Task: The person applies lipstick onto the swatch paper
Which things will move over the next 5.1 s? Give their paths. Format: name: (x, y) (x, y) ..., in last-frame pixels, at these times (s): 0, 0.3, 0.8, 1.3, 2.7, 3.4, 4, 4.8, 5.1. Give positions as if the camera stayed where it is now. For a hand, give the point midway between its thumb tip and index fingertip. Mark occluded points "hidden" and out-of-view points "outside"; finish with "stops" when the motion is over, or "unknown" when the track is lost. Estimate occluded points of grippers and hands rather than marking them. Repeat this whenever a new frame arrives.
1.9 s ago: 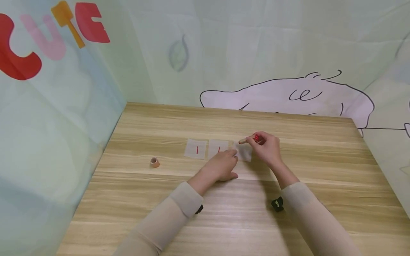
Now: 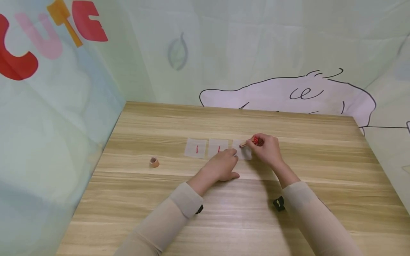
rose-gold lipstick tube: (251, 143) (251, 145) (250, 146) (251, 144) (250, 139) (246, 135) (237, 131) (231, 134) (231, 135)
right hand: (241, 142) (241, 145) (240, 146) (242, 143) (241, 138) (238, 134) (231, 131) (225, 133) (225, 134)

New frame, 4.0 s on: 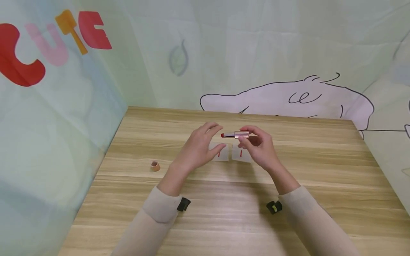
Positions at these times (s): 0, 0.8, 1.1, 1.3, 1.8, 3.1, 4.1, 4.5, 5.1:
rose-gold lipstick tube: (237, 134) (231, 137) (230, 138) stops
rose-gold lipstick cap: (155, 166) (155, 166) (155, 166) (155, 166) (155, 166) (155, 166) (155, 166) (154, 166) (159, 150)
left hand: (217, 136) (218, 140) (218, 141) (219, 141) (217, 142) (196, 142) (153, 161) (152, 166) (159, 152)
right hand: (231, 134) (225, 136) (225, 137) (224, 139) stops

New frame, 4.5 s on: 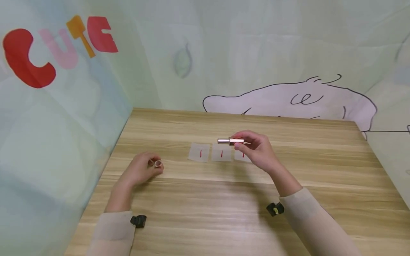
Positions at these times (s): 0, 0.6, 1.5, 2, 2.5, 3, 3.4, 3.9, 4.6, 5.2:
rose-gold lipstick tube: (231, 141) (232, 140) (235, 139) (235, 140) (229, 143) (229, 146) (231, 147) (234, 146) (249, 149) (265, 153)
rose-gold lipstick cap: (158, 166) (163, 150) (186, 140) (198, 142) (209, 146) (215, 148) (218, 147) (228, 141) (252, 144) (266, 149)
left hand: (156, 165) (163, 152) (182, 143) (195, 146) (206, 150) (211, 151) (213, 148) (224, 143) (243, 146) (258, 149)
right hand: (225, 142) (226, 141) (229, 139) (228, 140) (223, 144) (218, 147) (218, 149) (222, 148) (237, 149) (251, 152)

